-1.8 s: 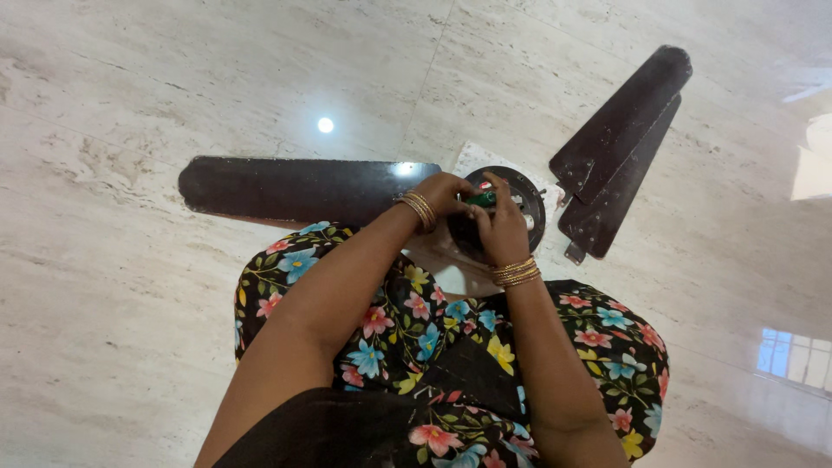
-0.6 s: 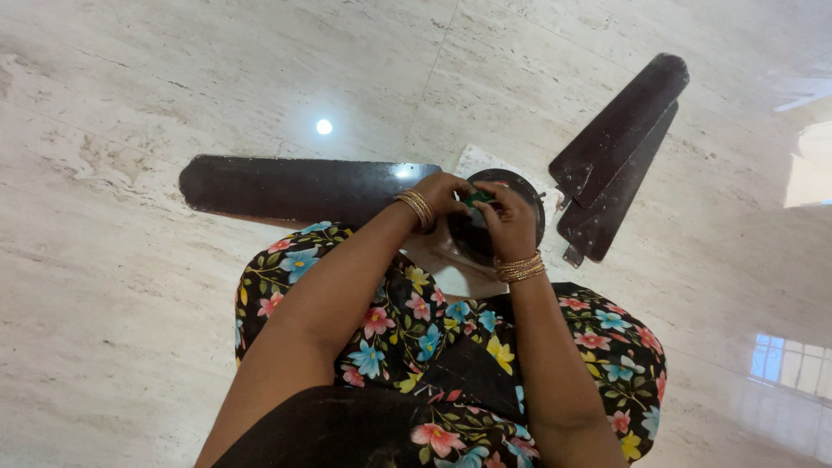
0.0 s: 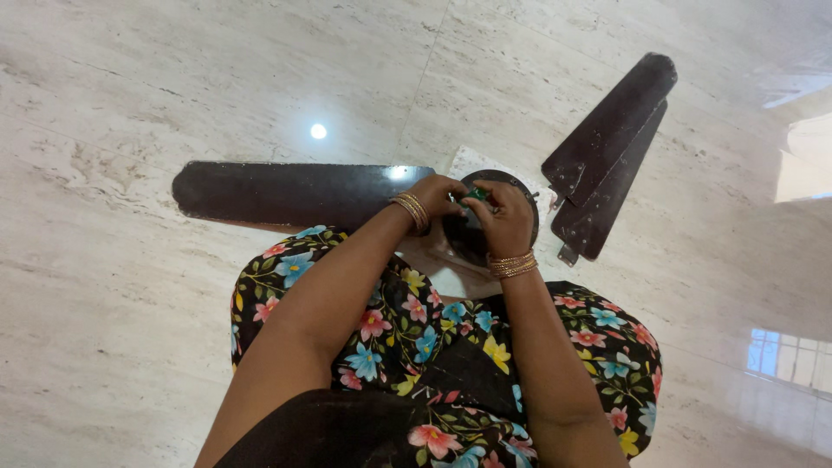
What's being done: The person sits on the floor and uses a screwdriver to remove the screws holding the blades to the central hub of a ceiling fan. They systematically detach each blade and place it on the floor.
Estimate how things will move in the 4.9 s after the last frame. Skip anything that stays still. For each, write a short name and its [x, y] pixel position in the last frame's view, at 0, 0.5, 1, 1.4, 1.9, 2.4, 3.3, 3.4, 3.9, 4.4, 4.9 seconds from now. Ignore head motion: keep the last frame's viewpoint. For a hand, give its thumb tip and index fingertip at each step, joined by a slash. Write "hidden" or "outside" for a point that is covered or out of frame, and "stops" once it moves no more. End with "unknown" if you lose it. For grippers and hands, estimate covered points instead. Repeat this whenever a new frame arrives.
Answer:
left hand: [464, 215]/[467, 197] [463, 214]/[467, 196] [461, 210]/[468, 193] [448, 218]/[454, 207] [449, 215]/[452, 209] [449, 215]/[453, 208] [447, 209]/[451, 204] [448, 211]/[451, 205] [449, 211]/[453, 204] [453, 211]/[451, 204] [460, 214]/[458, 205]

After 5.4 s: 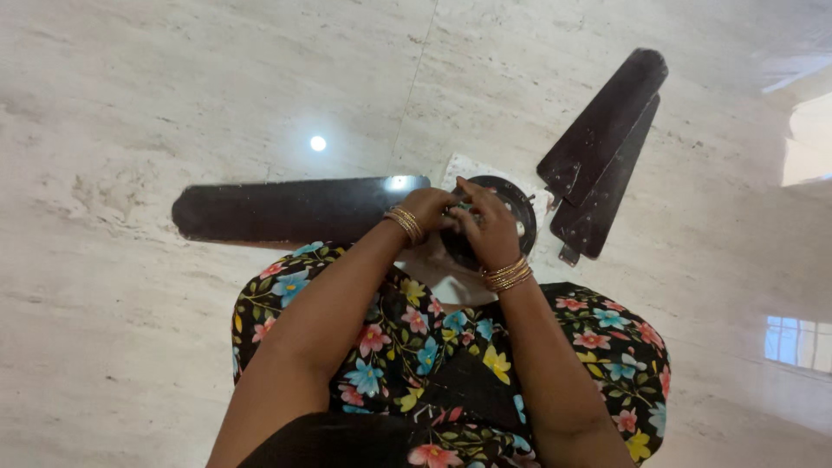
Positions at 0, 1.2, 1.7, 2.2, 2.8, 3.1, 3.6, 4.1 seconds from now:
left hand: [453, 224]/[451, 212] [436, 221]/[442, 216] [439, 220]/[443, 216] [438, 219]/[443, 214] [440, 216]/[442, 216] [441, 222]/[444, 215] [443, 217]/[441, 211] [446, 216]/[437, 214]

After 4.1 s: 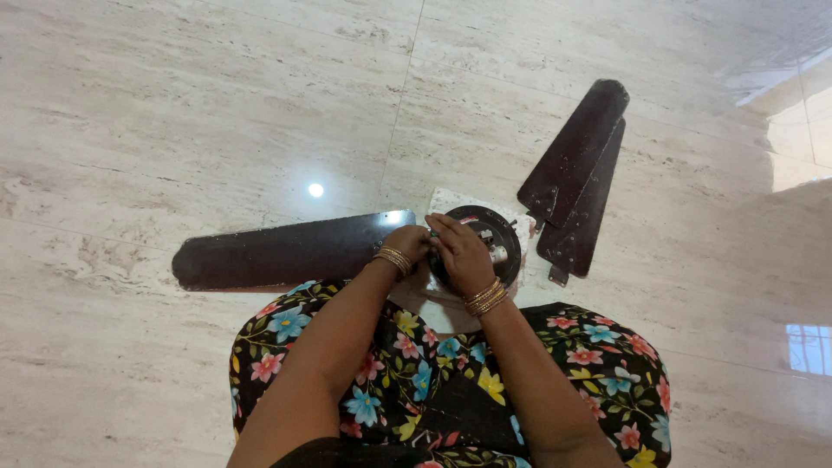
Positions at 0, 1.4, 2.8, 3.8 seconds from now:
left hand: [435, 246]/[426, 244] [434, 247]/[430, 244] [433, 248]/[432, 243] [440, 247]/[443, 231]
right hand: [433, 240]/[429, 220] [432, 243]/[434, 222] [436, 243]/[445, 231] [439, 239]/[450, 232]

